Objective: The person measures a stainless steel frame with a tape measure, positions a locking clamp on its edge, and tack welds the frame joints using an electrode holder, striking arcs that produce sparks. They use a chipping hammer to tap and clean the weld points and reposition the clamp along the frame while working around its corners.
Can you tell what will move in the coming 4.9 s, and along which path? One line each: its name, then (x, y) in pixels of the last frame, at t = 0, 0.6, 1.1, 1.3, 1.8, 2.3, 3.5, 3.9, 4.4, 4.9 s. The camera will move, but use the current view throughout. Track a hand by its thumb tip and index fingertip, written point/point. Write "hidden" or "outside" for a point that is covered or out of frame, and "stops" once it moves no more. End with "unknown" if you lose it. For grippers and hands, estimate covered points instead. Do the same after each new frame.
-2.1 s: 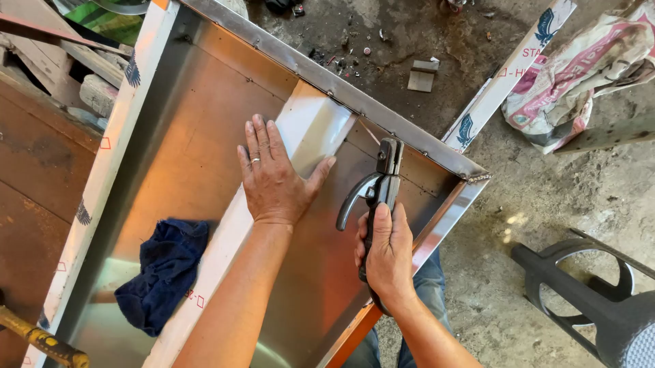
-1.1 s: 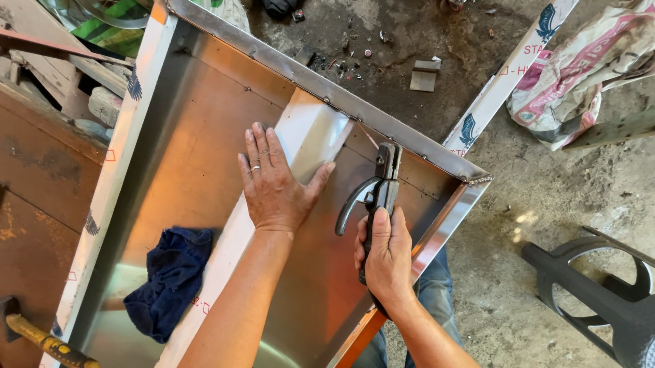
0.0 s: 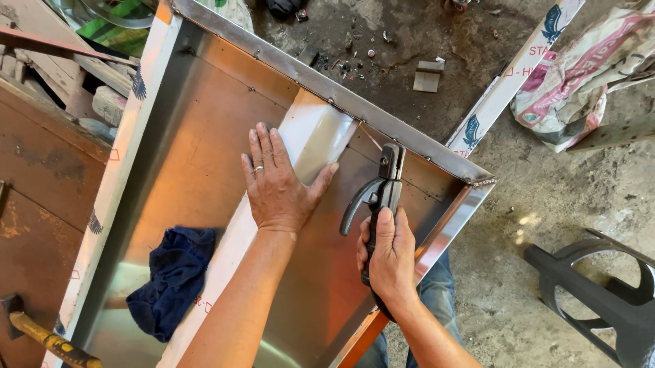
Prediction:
black electrode holder: (384, 208) (385, 209) (397, 217) (460, 212) (401, 61) (384, 25) (653, 183) (587, 244) (500, 304) outside
black welding cable: hidden hidden hidden hidden (527, 213) (577, 182) (557, 263) (524, 285) (464, 310) outside
left hand: (335, 167)/(270, 131) (332, 166)/(271, 128) (334, 165)/(269, 130) (332, 166)/(266, 130) (323, 167)/(260, 133) (324, 168)/(262, 134) (330, 165)/(264, 134) (328, 165)/(256, 143) (244, 367)/outside outside
right hand: (386, 210)/(374, 224) (389, 213)/(374, 220) (400, 228)/(387, 239) (468, 223)/(452, 237) (427, 111)/(412, 9) (416, 77)/outside outside (602, 282)/(612, 186) (504, 328)/(506, 325) outside

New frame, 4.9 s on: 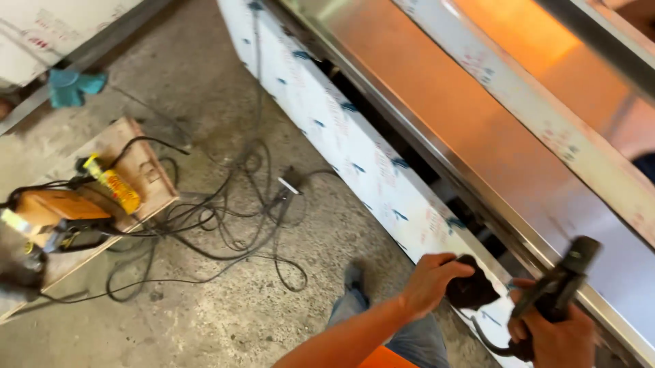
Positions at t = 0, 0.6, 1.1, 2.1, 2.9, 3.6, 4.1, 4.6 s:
black electrode holder: (553, 293) (313, 58) outside outside outside stops
black tape measure with yellow blade: (471, 285) (237, 51) outside outside outside stops
long steel channel with white film: (532, 107) (532, 107) (532, 107) (532, 107) (532, 107) outside outside outside
black welding cable: (486, 340) (254, 97) outside outside outside stops
left hand: (462, 268)/(465, 276) (238, 63)/(260, 51) outside outside outside outside stops
right hand: (515, 299)/(517, 288) (292, 76)/(296, 80) outside outside outside outside outside outside

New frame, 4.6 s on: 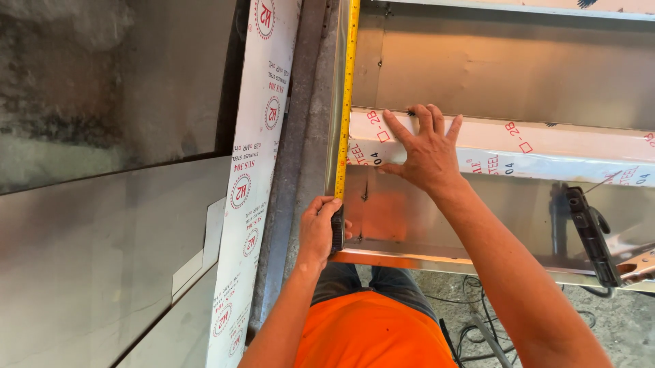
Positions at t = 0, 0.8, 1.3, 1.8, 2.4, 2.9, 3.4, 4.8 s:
black tape measure with yellow blade: (338, 227) (338, 226) (340, 225) (339, 226) (324, 293) (338, 283) hidden (450, 234)
long steel channel with white film: (496, 149) (496, 153) (497, 153) (501, 151) (511, 142) stops
left hand: (336, 199)/(341, 202) (336, 197)/(341, 200) (338, 198)/(341, 201) (338, 197)/(342, 200) (327, 274)/(328, 270) (347, 277)/(333, 259) (377, 309)/(370, 270) (451, 133)/(456, 109)
right hand: (381, 173)/(386, 114) (373, 163)/(384, 114) (374, 158)/(384, 110) (373, 162)/(384, 112) (375, 162)/(384, 115) (374, 161)/(385, 114) (373, 162)/(384, 114) (402, 159)/(424, 124)

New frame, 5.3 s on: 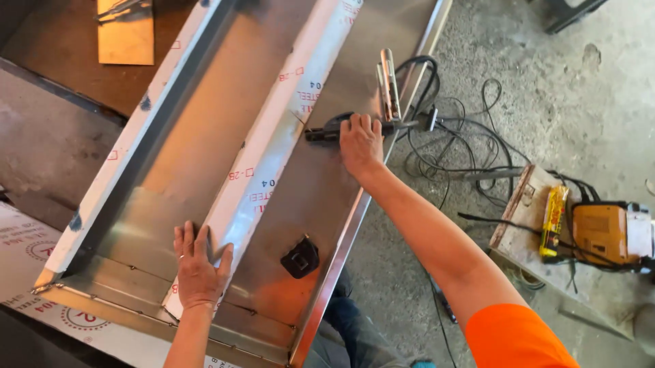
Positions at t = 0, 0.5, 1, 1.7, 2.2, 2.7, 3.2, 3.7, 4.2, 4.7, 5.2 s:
black electrode holder: (348, 130) (420, 174) outside outside outside outside outside outside stops
black welding cable: (471, 133) (406, 190) (384, 271) hidden hidden hidden hidden hidden hidden hidden hidden
left hand: (230, 247)/(205, 226) (228, 251)/(203, 228) (239, 266)/(205, 229) stops
right hand: (349, 145)/(347, 131) (409, 192)/(415, 180) outside outside outside outside outside outside outside outside outside

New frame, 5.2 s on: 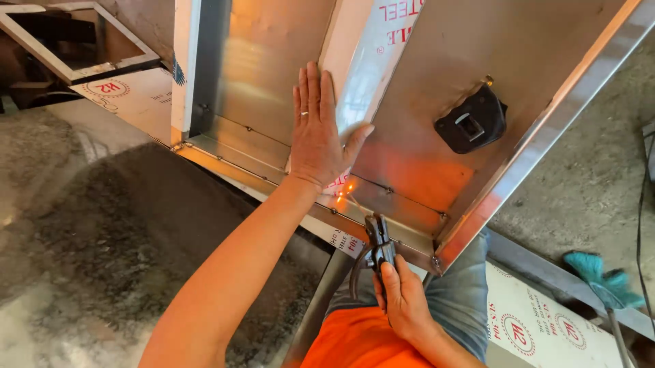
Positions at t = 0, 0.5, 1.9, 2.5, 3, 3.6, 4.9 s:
black electrode holder: (380, 256) (373, 252) (374, 250) (385, 254) (585, 223) hidden hidden
black welding cable: hidden hidden hidden hidden (522, 228) outside hidden
left hand: (370, 124)/(322, 71) (370, 126)/(320, 73) (371, 126)/(322, 72) (371, 125)/(323, 73) (368, 122)/(318, 68) (374, 125)/(323, 75) (371, 78)/(317, 63)
right hand: (387, 264)/(380, 274) (379, 260)/(377, 275) (379, 258)/(377, 272) (389, 264)/(383, 275) (621, 226)/(564, 236) unknown

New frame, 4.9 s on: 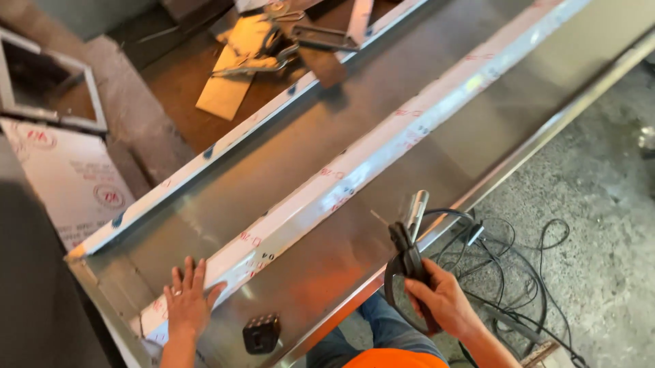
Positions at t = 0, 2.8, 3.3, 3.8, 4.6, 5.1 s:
black electrode holder: (411, 274) hidden outside outside outside hidden
black welding cable: (466, 353) outside outside outside outside outside
left hand: (223, 284)/(201, 259) (634, 118)/(611, 139) outside/(645, 127) outside outside outside

